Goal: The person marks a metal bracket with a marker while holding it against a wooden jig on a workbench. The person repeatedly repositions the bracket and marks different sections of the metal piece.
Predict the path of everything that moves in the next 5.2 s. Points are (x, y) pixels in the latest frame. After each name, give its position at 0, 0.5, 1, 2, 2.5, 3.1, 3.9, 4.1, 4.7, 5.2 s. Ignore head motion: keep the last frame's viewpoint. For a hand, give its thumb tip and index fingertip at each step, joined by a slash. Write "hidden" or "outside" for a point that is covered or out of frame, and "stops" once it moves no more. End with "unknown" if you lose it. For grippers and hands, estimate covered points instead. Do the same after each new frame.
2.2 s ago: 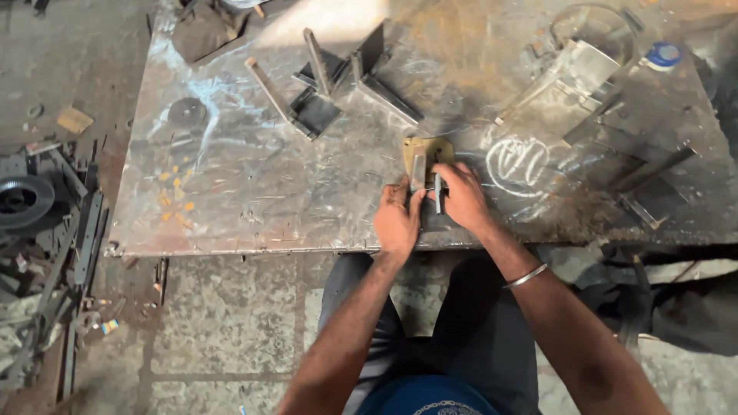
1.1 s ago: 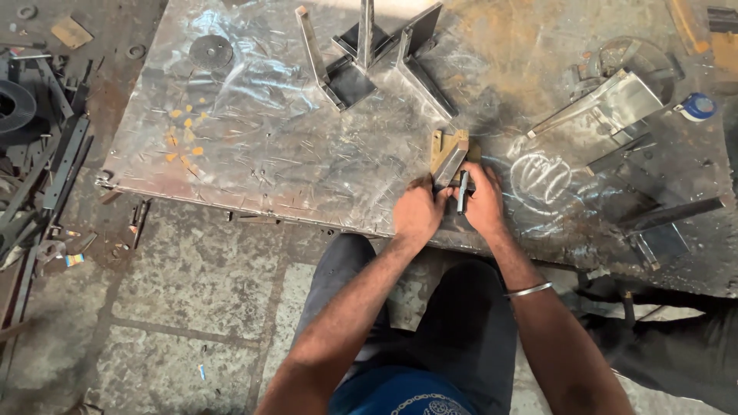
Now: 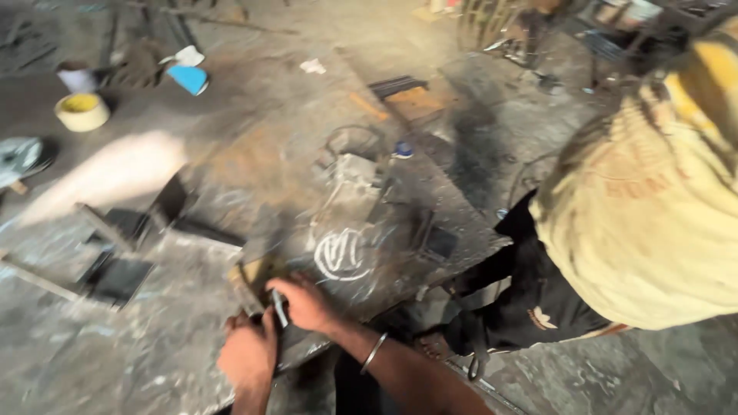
black and grey marker pen: (279, 309) (276, 317) (275, 320) (277, 311) (282, 301) (283, 296) (285, 294) (286, 295) (283, 304) (282, 306)
dark steel bracket with upright bar: (263, 316) (260, 320) (256, 321) (262, 313) (266, 306) (265, 301) (268, 301) (269, 301) (266, 309) (266, 314)
left hand: (269, 311)/(246, 323) (268, 311)/(235, 324) (265, 309)/(235, 318) (266, 301)/(238, 314) (268, 298)/(247, 309) (274, 300)/(240, 291) (278, 307)/(246, 297) (273, 305)/(247, 295) (276, 308)/(250, 301) (276, 313)/(250, 303)

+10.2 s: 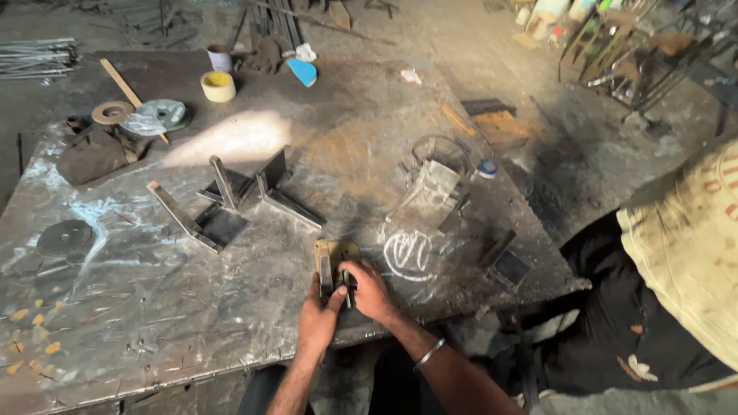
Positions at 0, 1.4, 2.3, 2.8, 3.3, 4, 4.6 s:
black and grey marker pen: (347, 289) (343, 295) (339, 298) (345, 300) (340, 295) (339, 293) (397, 267)
dark steel bracket with upright bar: (332, 294) (335, 309) (330, 312) (334, 317) (330, 309) (329, 310) (336, 297)
left hand: (342, 290)/(316, 274) (287, 288)/(291, 293) (323, 306)/(321, 277) (330, 307)/(321, 275) (326, 305)/(322, 273) (324, 305)/(319, 280) (326, 297)/(322, 262)
right hand: (340, 286)/(341, 269) (334, 297)/(338, 276) (332, 297)/(336, 276) (337, 298)/(341, 279) (334, 296)/(337, 275) (333, 297)/(335, 275) (382, 261)/(375, 259)

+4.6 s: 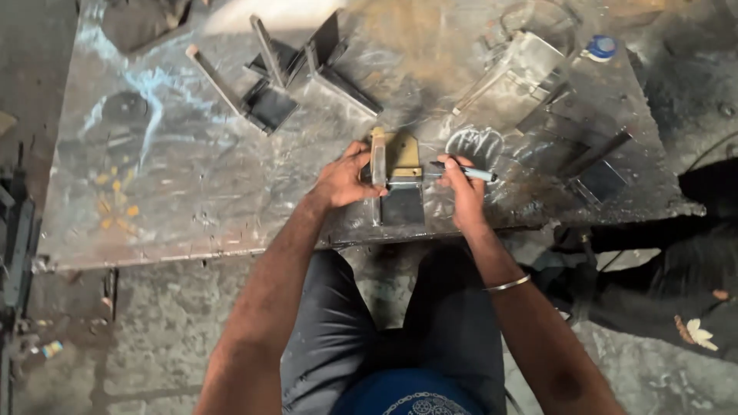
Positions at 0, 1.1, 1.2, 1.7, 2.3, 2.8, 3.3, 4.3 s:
black and grey marker pen: (466, 171) (436, 188) (435, 184) (454, 192) (448, 186) (450, 188) (449, 184) (455, 181)
dark steel bracket with upright bar: (394, 197) (391, 205) stops
left hand: (384, 196)/(381, 157) (382, 204)/(378, 171) stops
right hand: (450, 162)/(441, 159) (418, 178)/(421, 166) (419, 178)/(421, 164) (433, 188)/(435, 180) (426, 186)/(428, 184) stops

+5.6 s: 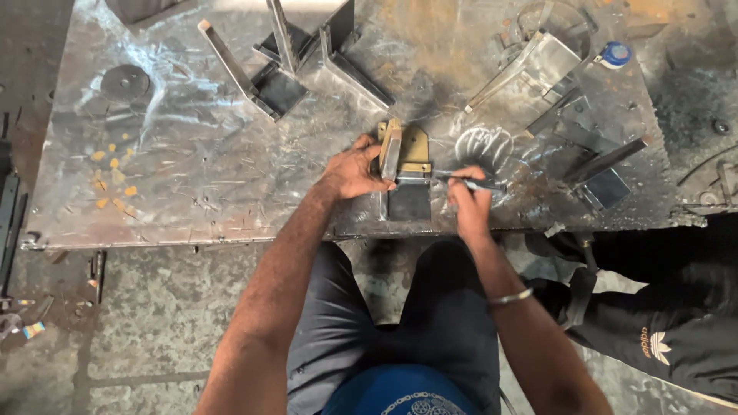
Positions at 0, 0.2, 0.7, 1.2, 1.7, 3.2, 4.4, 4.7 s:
black and grey marker pen: (475, 182) (480, 217) (660, 176) (456, 240) (477, 214) (549, 151) (459, 128) (517, 171)
dark steel bracket with upright bar: (401, 195) (407, 189) (411, 188) (408, 198) (404, 192) (390, 188) (396, 185) (397, 145)
tan jig with holes and upright arm: (406, 148) (415, 144) (439, 144) (439, 144) (439, 144) (439, 144) (458, 126) (509, 180)
left hand: (391, 189)/(390, 152) (395, 183)/(390, 143) (395, 186)/(368, 146) (402, 171)/(377, 143) (384, 186)/(365, 165) (360, 178)/(350, 173) (360, 182)/(352, 164) (382, 137)/(365, 125)
right hand: (453, 183)/(454, 178) (469, 206)/(468, 192) (662, 155)/(644, 144) (443, 219)/(452, 202) (452, 204)/(489, 180) (536, 163)/(528, 159) (434, 113)/(440, 105) (486, 144)/(499, 143)

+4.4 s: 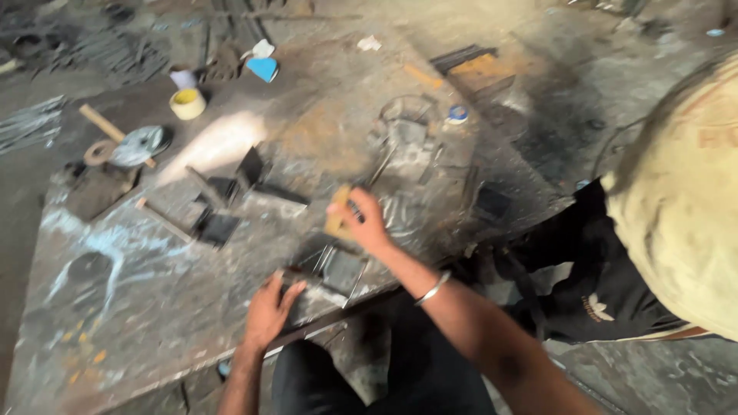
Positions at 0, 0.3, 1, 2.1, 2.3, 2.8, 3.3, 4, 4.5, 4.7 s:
black and grey marker pen: (356, 212) (403, 226) (322, 265) (407, 223) (396, 228) (342, 252) (344, 256) (340, 258) stops
dark steel bracket with upright bar: (333, 274) (321, 243) (320, 236) (313, 236) stops
tan jig with holes and upright arm: (341, 213) (383, 236) (339, 267) (332, 274) (329, 266) (328, 270) stops
left hand: (301, 285)/(292, 273) (306, 241)/(291, 238) (296, 240)/(304, 233) (316, 259)/(299, 257) (316, 259)/(300, 255) (317, 261)/(300, 254) (318, 263)/(300, 258) stops
right hand: (331, 210)/(336, 203) (372, 217)/(382, 212) (303, 247)/(322, 238) (421, 203)/(408, 204) (378, 225)/(387, 215) (332, 260)/(325, 239) (331, 260)/(325, 241) (328, 261)/(322, 244) stops

